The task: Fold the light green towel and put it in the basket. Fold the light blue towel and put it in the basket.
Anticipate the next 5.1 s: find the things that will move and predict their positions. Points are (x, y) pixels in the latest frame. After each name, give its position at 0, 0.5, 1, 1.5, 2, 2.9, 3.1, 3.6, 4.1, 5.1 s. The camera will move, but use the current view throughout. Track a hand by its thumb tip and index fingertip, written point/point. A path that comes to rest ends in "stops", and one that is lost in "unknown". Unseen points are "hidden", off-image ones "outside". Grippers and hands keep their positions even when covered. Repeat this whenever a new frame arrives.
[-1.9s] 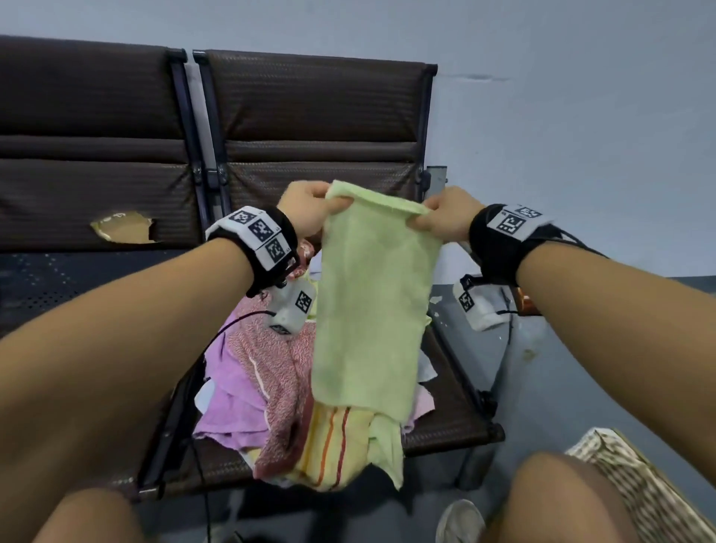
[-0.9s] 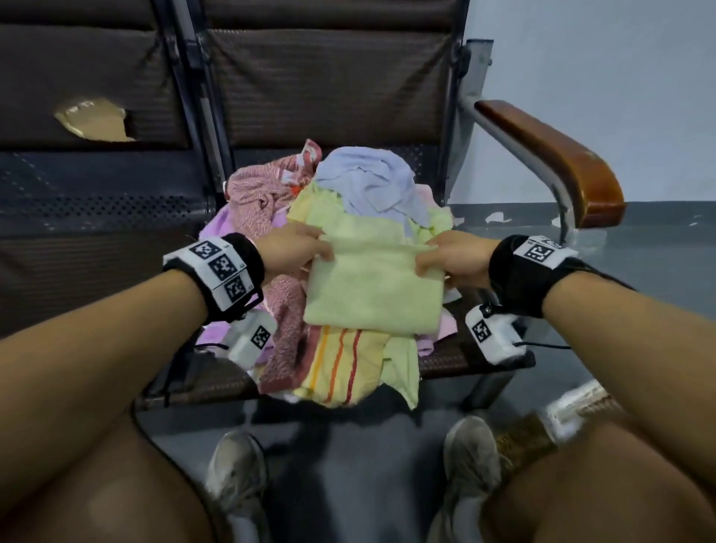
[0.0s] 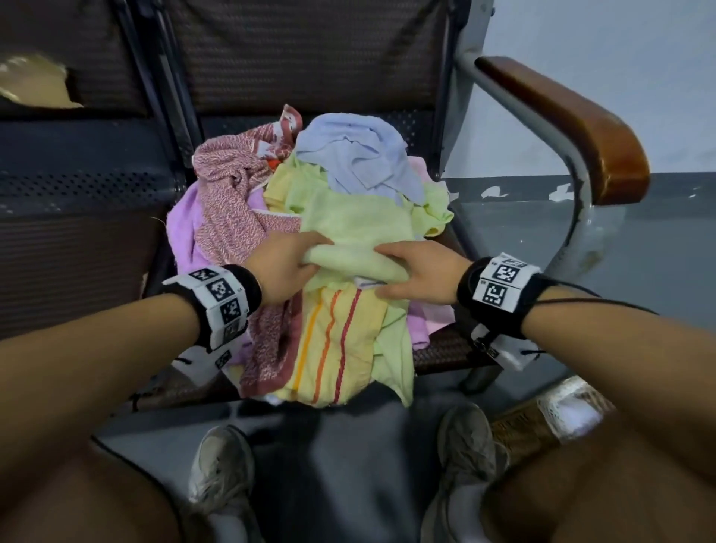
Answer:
light green towel: (356, 246) (360, 261) (360, 262) (377, 247) (445, 269) (628, 517) outside outside outside hidden
light blue towel: (358, 154) (358, 154) (358, 154) (358, 154) (358, 154) (358, 154) (358, 154) (358, 154) (358, 154) (351, 177)
left hand: (314, 265)/(330, 241) (316, 223)/(300, 243) (318, 214)/(303, 267) (354, 217)/(347, 199) (439, 285)/(430, 256) unknown
right hand: (377, 291)/(377, 249) (395, 241)/(393, 251) (389, 254)/(404, 263) (353, 217)/(365, 199) (455, 219)/(443, 219) unknown

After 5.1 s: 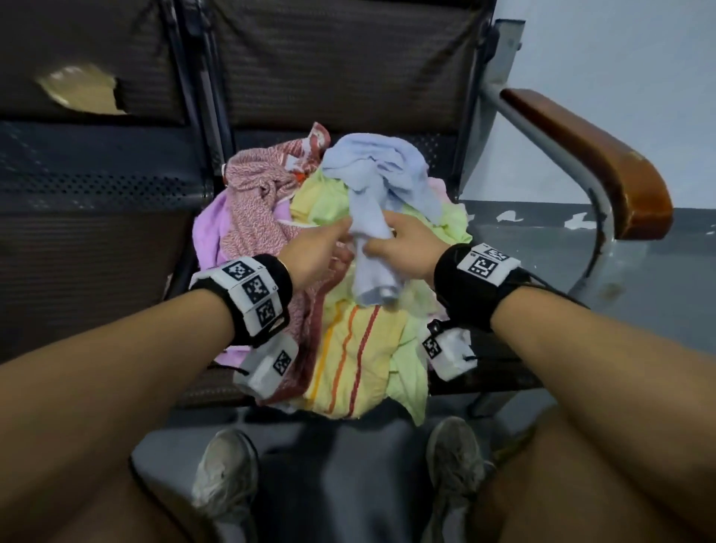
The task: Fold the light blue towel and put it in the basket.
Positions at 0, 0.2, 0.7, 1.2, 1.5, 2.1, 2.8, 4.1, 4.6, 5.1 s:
light blue towel: (376, 196) (365, 209) (336, 252) (340, 276) (335, 272) (334, 256) (337, 237) (370, 273) (389, 220) (375, 171)
left hand: (353, 219)/(354, 252) (343, 221)/(340, 230) (311, 283)/(288, 298) (317, 303)/(304, 293) (315, 242)/(299, 263) (286, 189)/(288, 185) (310, 141)/(328, 155) (261, 196)/(263, 217) (272, 85)/(252, 73) outside
right hand: (365, 244)/(361, 237) (334, 287)/(327, 286) (354, 268)/(361, 272) (359, 272)/(373, 240) (407, 182)/(407, 202) (411, 219)/(391, 188) (375, 300)/(351, 315) (488, 232)/(454, 226) (568, 139)/(555, 154) (508, 12)/(496, 52)

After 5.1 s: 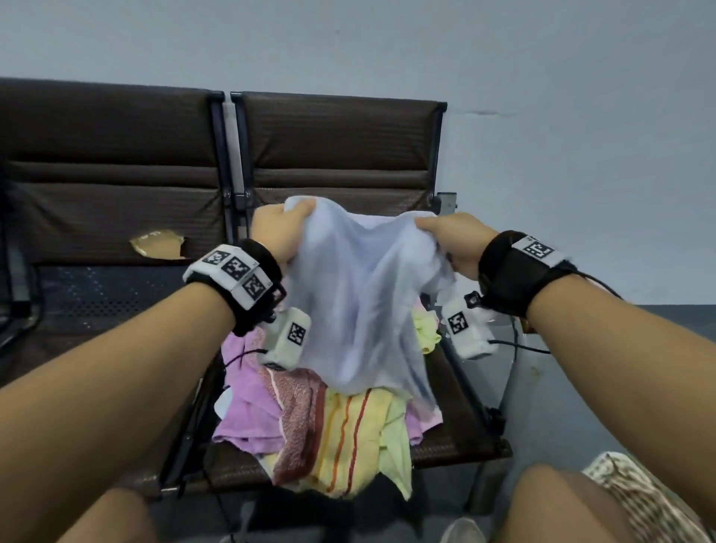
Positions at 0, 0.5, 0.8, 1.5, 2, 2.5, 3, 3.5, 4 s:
light blue towel: (360, 293) (369, 309) (380, 332) (374, 259) (370, 384) (375, 357) (359, 355) (380, 363) (376, 372)
left hand: (312, 199)/(314, 215) (330, 253)/(343, 236) (354, 253)/(355, 252) (331, 246)/(335, 238) (330, 374)/(332, 379) (343, 320)/(340, 325) (341, 345)/(327, 352) (354, 374)/(359, 356) (349, 344)/(334, 372)
right hand: (415, 225)/(414, 239) (392, 263)/(378, 260) (378, 255)/(371, 261) (412, 244)/(404, 256) (408, 385)/(407, 388) (404, 335)/(405, 341) (367, 392)/(368, 362) (404, 362)/(401, 365) (399, 368)/(403, 369)

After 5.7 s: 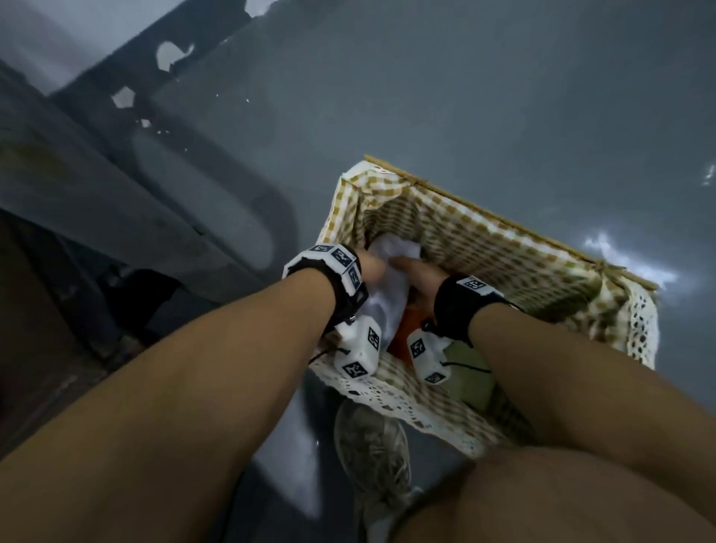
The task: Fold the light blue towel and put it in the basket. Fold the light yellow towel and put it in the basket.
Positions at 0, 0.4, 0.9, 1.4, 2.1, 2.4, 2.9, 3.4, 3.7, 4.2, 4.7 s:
light blue towel: (389, 289) (371, 301) (371, 301) hidden hidden hidden hidden hidden hidden hidden hidden
left hand: (376, 268)/(373, 277) (398, 245)/(395, 251) outside outside outside unknown
right hand: (384, 259)/(383, 274) (395, 245)/(396, 256) outside outside unknown

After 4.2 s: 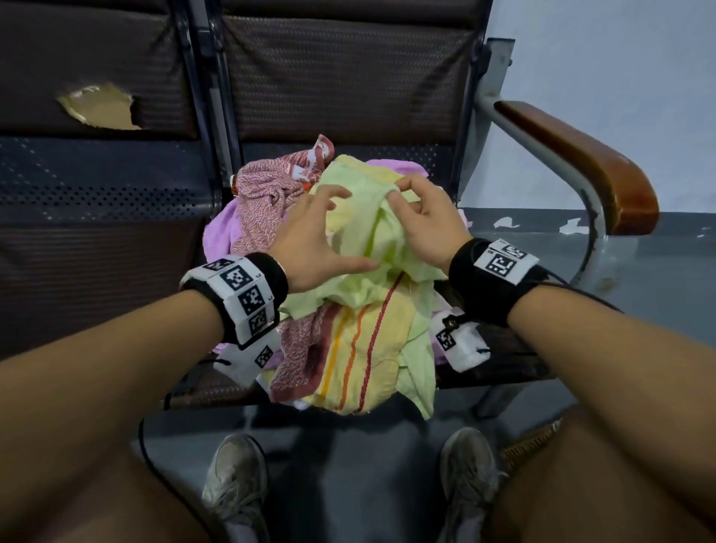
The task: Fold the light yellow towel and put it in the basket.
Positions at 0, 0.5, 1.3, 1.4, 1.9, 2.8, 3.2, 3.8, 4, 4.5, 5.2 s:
light yellow-green towel: (369, 241) (373, 243) (362, 236) (363, 236) (358, 223) (357, 241) (355, 252) (371, 253) (372, 253) (375, 214) (363, 183)
left hand: (377, 258)/(350, 202) (354, 217)/(333, 200) (308, 184)/(321, 170) (325, 190)/(316, 186) (308, 162)/(321, 159) (260, 164)/(268, 147) (278, 196)/(279, 180) (296, 214)/(298, 209) (305, 245)/(295, 215) (312, 158)/(292, 166) outside/(273, 1)
right hand: (390, 193)/(389, 203) (417, 218)/(427, 216) (430, 274)/(404, 289) (441, 249)/(402, 259) (410, 268)/(392, 276) (378, 229)/(406, 239) (407, 253)/(416, 268) (449, 193)/(458, 223) (443, 210)/(448, 204) (482, 144)/(472, 175) (505, 4)/(494, 48)

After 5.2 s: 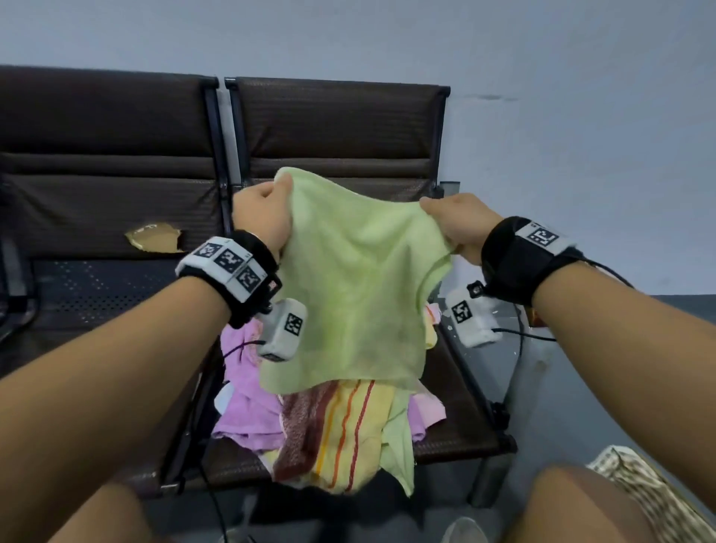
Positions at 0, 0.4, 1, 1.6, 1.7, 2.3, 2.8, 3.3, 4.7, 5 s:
light yellow-green towel: (352, 286) (369, 325) (390, 321) (376, 306) (370, 348) (370, 363) (371, 360) (373, 361) (432, 345) (593, 439)
left hand: (289, 171)/(288, 207) (375, 221)/(380, 245) (367, 221)/(368, 218) (341, 312)/(337, 302) (334, 350)/(333, 341) (348, 323)/(343, 326) (357, 378)/(357, 356) (345, 349)/(342, 352) (431, 346)/(420, 335) (585, 447)/(584, 431)
right hand: (419, 202)/(418, 221) (383, 231)/(378, 234) (406, 238)/(416, 240) (406, 290)/(398, 294) (400, 340)/(392, 342) (403, 338)/(402, 336) (383, 359)/(386, 359) (403, 363)/(404, 369) (437, 328)/(429, 318) (614, 406)/(597, 404)

